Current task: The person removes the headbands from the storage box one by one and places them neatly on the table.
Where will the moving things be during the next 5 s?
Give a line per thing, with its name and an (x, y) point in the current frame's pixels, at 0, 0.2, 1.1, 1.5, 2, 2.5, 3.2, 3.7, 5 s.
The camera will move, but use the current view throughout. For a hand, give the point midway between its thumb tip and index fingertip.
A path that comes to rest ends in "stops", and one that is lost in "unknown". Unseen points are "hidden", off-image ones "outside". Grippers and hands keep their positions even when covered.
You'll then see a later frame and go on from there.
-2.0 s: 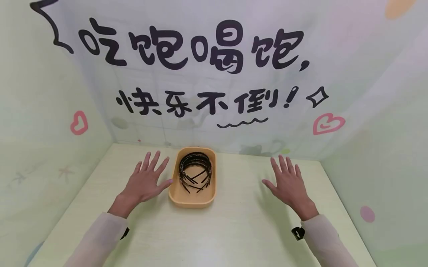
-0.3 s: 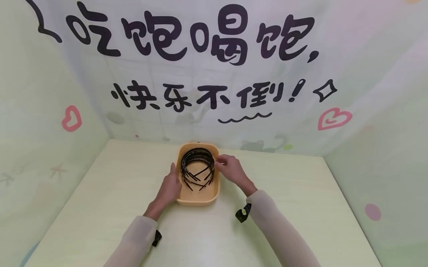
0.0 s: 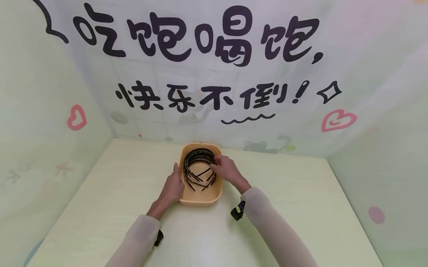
black toothed headband: (200, 168) (199, 166) (198, 163) (199, 159) (214, 155) (229, 155) (236, 159) (237, 164) (235, 168)
right hand: (206, 163) (203, 161) (203, 160) (208, 158) (223, 154) (237, 153) (244, 158) (245, 161) (243, 163)

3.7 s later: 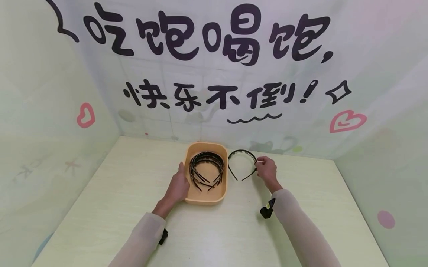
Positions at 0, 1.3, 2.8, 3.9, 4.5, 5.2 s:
right hand: (250, 161) (249, 163) (206, 163) (206, 166) (207, 161) (208, 159)

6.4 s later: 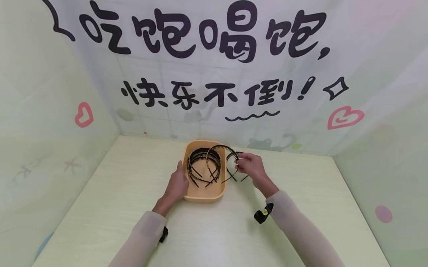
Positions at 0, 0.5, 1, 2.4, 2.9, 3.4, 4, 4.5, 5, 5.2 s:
black toothed headband: (222, 162) (232, 173) (241, 185) (241, 202) stops
right hand: (231, 159) (240, 167) (248, 178) (250, 196) (251, 196) (247, 182) (225, 163) (210, 159) (206, 159) (206, 158)

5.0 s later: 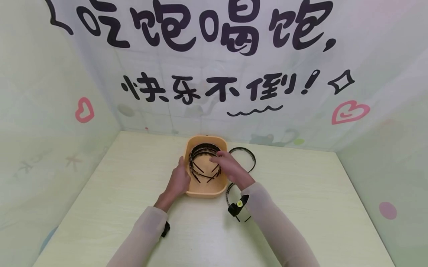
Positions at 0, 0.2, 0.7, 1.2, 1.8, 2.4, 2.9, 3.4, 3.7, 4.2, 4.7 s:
black toothed headband: (205, 160) (205, 160) (204, 157) (203, 157) (203, 157) (202, 157) (203, 156) (205, 155) (211, 154) (224, 155) (238, 157)
right hand: (207, 155) (207, 155) (209, 155) (209, 158) (209, 153) (207, 155) (209, 156) (214, 152) (220, 152) (234, 152) (247, 153)

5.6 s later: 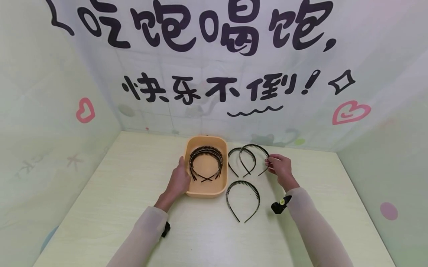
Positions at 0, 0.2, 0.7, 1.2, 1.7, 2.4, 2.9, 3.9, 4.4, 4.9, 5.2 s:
black toothed headband: (255, 159) (257, 160) (268, 162) (272, 164) stops
right hand: (263, 157) (265, 158) (275, 159) (281, 162) (280, 161) (280, 161) (280, 160) (230, 156) (210, 158) (205, 158) (206, 156)

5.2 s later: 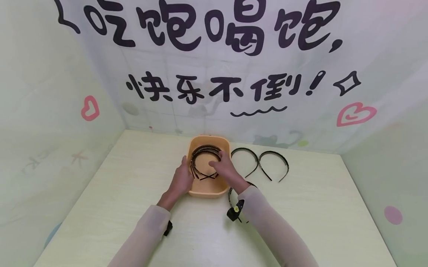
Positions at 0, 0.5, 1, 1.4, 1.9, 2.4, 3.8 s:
black toothed headband: (207, 162) (205, 160) (205, 161) (204, 162) (204, 161) (204, 155) (224, 150)
right hand: (208, 156) (209, 154) (209, 158) (210, 158) (212, 157) (213, 156) (233, 149)

